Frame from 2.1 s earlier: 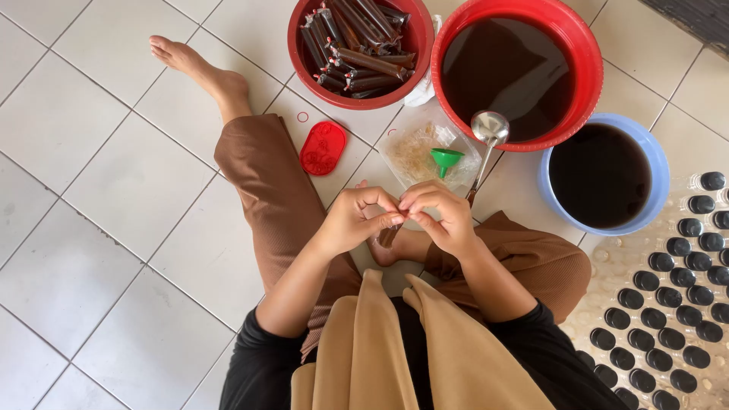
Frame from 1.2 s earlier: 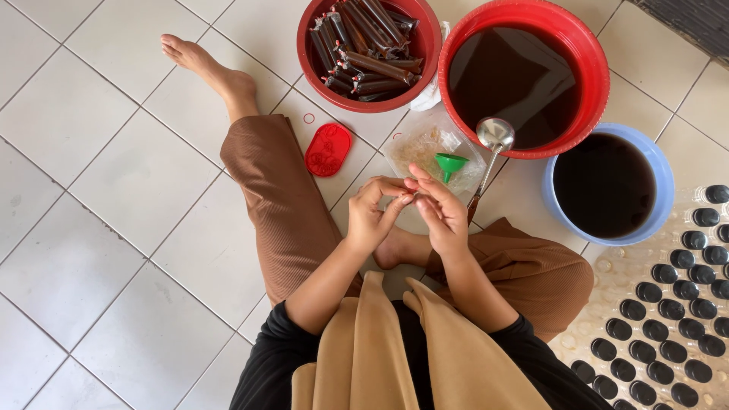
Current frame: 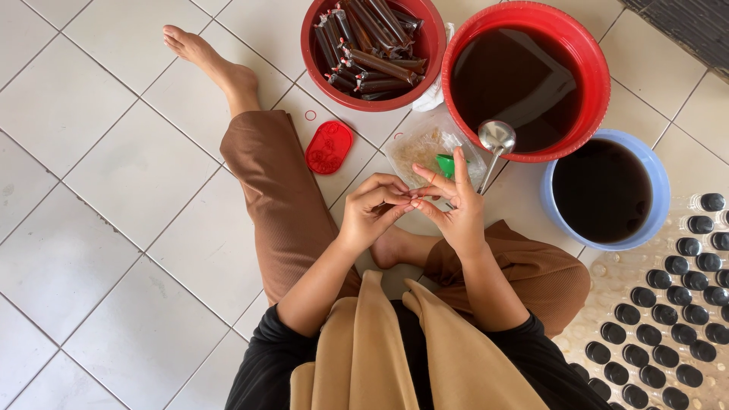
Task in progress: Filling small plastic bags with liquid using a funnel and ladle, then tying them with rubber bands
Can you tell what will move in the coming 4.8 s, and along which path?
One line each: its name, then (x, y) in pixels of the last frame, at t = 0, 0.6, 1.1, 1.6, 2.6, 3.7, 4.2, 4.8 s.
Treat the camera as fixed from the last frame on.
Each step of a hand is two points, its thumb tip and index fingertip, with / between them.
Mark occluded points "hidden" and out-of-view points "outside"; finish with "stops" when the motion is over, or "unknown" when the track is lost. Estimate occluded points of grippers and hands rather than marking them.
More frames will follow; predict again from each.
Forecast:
tube-shaped plastic bag of brown liquid: (410, 203) (417, 207) (392, 229) (376, 231) (388, 212) (398, 211) (396, 213) (399, 219)
left hand: (414, 207)/(410, 202) (398, 189)/(417, 191) (392, 214)/(392, 217) (360, 205)/(379, 213) (403, 193)/(404, 193) (403, 209)/(398, 208) (396, 213)/(392, 211) (412, 211)/(408, 212)
right hand: (413, 201)/(459, 147) (411, 206)/(462, 152) (388, 223)/(406, 164) (385, 212)/(386, 196) (391, 206)/(391, 205) (407, 205)/(395, 200) (400, 212)/(399, 211) (421, 216)/(416, 208)

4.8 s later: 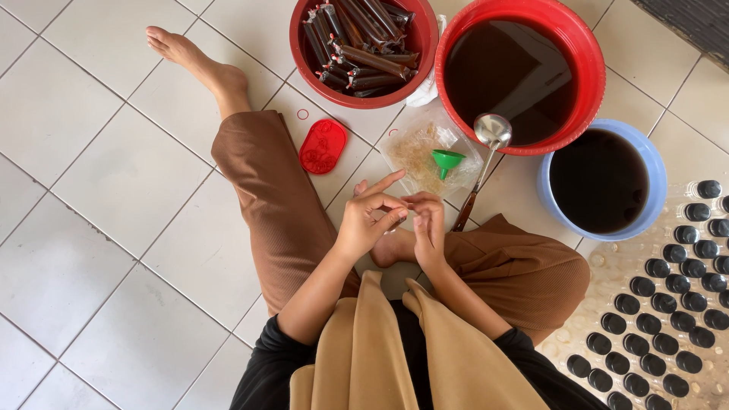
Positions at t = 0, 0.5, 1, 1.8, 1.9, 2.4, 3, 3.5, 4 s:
tube-shaped plastic bag of brown liquid: (396, 220) (382, 186) (377, 62) (372, 45) stops
green plastic funnel: (445, 161) (445, 161) (445, 161) (445, 161) (453, 156) (476, 147) (475, 151) (479, 146) (469, 148)
left hand: (410, 212)/(405, 213) (357, 184)/(354, 161) (345, 203)/(348, 196) (336, 180)/(333, 170) (341, 179)/(335, 161) (419, 189)/(428, 184) (413, 173)/(414, 176) (424, 157)/(421, 155) (423, 167)/(403, 142)
right hand: (418, 216)/(413, 208) (384, 204)/(384, 192) (395, 87)/(402, 64) (426, 191)/(427, 163) (433, 187)/(442, 151) (457, 178)/(457, 163) (452, 178)/(453, 164) (452, 178)/(456, 157) (434, 177)/(441, 163)

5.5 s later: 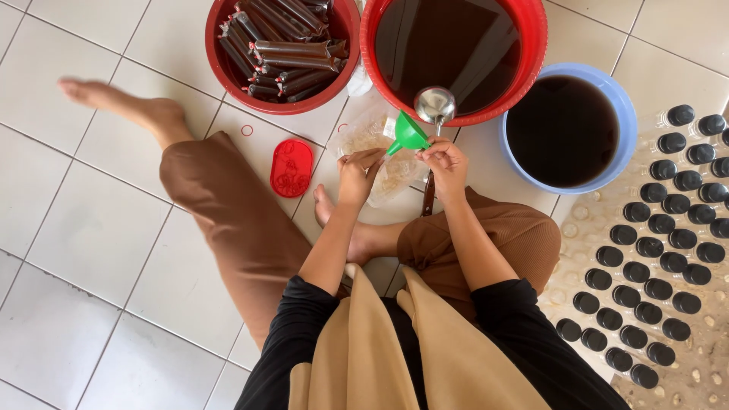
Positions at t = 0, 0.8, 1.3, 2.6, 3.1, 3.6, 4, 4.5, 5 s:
green plastic funnel: (408, 134) (410, 137) (407, 137) (400, 144) (409, 136) (410, 141) (405, 155) (406, 155) (387, 151)
small clear plastic bag: (377, 163) (382, 162) (383, 165) (376, 168) (382, 164) (386, 167) (392, 180) (394, 184) (376, 182)
left hand: (383, 160)/(388, 154) (377, 159)/(387, 157) (380, 158)/(391, 160) (373, 151)/(376, 162) (393, 161)/(393, 152) (395, 164)/(398, 150) (407, 177)/(404, 169) (404, 178)/(400, 167) (389, 164)/(384, 166)
right hand: (424, 151)/(427, 153) (427, 150)/(432, 149) (426, 149)/(429, 148) (417, 157)/(420, 156) (423, 152)/(425, 153) (427, 156)/(430, 158) (428, 170)/(432, 172) (432, 175)/(433, 177) (424, 192)/(423, 187)

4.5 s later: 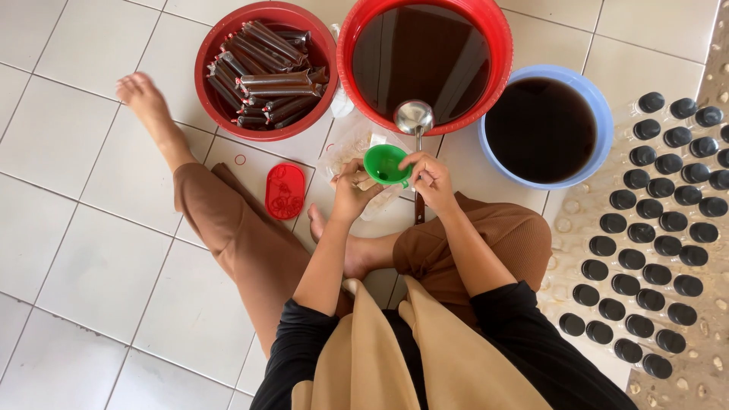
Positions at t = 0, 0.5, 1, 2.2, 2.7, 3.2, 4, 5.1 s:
green plastic funnel: (387, 164) (369, 163) (357, 162) (348, 168) (352, 168) stops
metal ladle with wooden handle: (418, 148) (420, 152) (417, 144) (419, 123) (393, 98) (414, 63) (489, 64) (398, 122)
small clear plastic bag: (379, 194) (362, 193) (354, 192) hidden hidden hidden hidden hidden
left hand: (388, 186)/(384, 177) (373, 175)/(368, 177) (362, 175)/(357, 175) (356, 180)/(351, 182) (361, 179)/(356, 183) (356, 179)/(351, 182) (363, 183)/(357, 186) (362, 183)/(356, 187)
right hand: (414, 181)/(414, 182) (413, 199)/(412, 195) (413, 188)/(403, 183) (417, 136)/(419, 132) (386, 107)/(386, 100) (416, 67)/(417, 64) (484, 63)/(490, 70) (394, 121)/(395, 116)

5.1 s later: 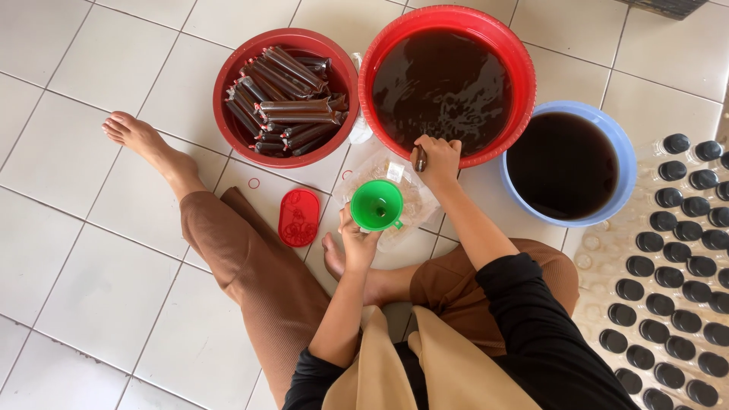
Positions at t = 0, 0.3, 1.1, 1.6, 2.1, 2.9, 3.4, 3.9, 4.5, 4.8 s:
green plastic funnel: (377, 205) (372, 203) (375, 202) (374, 205) (371, 203) (375, 197) (386, 205) (394, 217) (392, 206) (395, 191)
metal ladle with wooden handle: (420, 153) (429, 127) (490, 111) (481, 134) (420, 136) (463, 100) (469, 153) (458, 159) (479, 129) (476, 137)
left hand: (386, 217)/(380, 221) (381, 215)/(375, 218) (385, 215)/(378, 217) (385, 218)/(378, 222) (380, 216)/(374, 219) (384, 212)/(379, 211) (394, 219)/(388, 220) (402, 234)/(395, 232) (396, 221)/(391, 222) (398, 205)/(393, 204)
right hand: (417, 151)/(418, 147) (428, 126)/(429, 120) (490, 113)/(489, 114) (467, 143)/(464, 141) (413, 137)/(414, 130) (462, 110)/(464, 103) (468, 161)/(473, 149) (455, 171)/(453, 166) (471, 165)/(471, 160) (471, 165)/(473, 160)

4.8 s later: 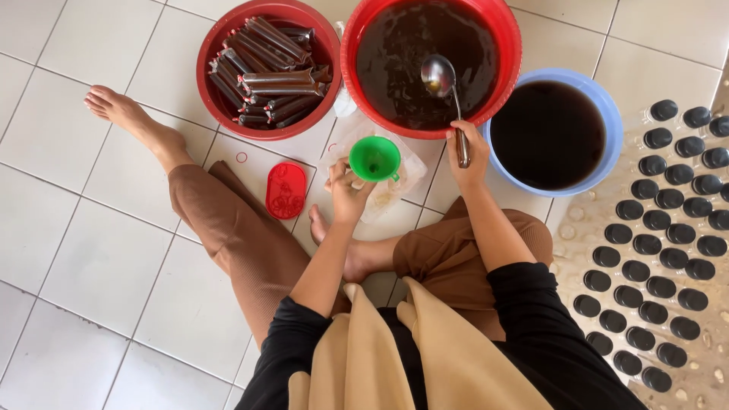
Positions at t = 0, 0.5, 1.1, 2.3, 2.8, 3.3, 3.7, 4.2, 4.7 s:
green plastic funnel: (375, 159) (379, 119) (388, 111) (393, 104) (382, 112) (377, 110) stops
metal ladle with wooden handle: (454, 102) (451, 108) (467, 101) (430, 116) (413, 131) (415, 121) (458, 101) (448, 111) (455, 100)
small clear plastic bag: hidden (375, 149) (379, 138) (382, 133) (376, 149) stops
left hand: (378, 174)/(373, 173) (382, 139)/(375, 133) (392, 130)/(382, 126) (395, 121)/(387, 114) (388, 127)/(379, 122) (385, 127)/(376, 122) stops
right hand: (449, 132)/(451, 127) (459, 129)/(459, 123) (495, 111)/(496, 107) (463, 169)/(465, 156) (431, 205)/(428, 183) (440, 192)/(437, 178) (470, 127)/(471, 122) (457, 132)/(458, 127) (491, 115)/(488, 112)

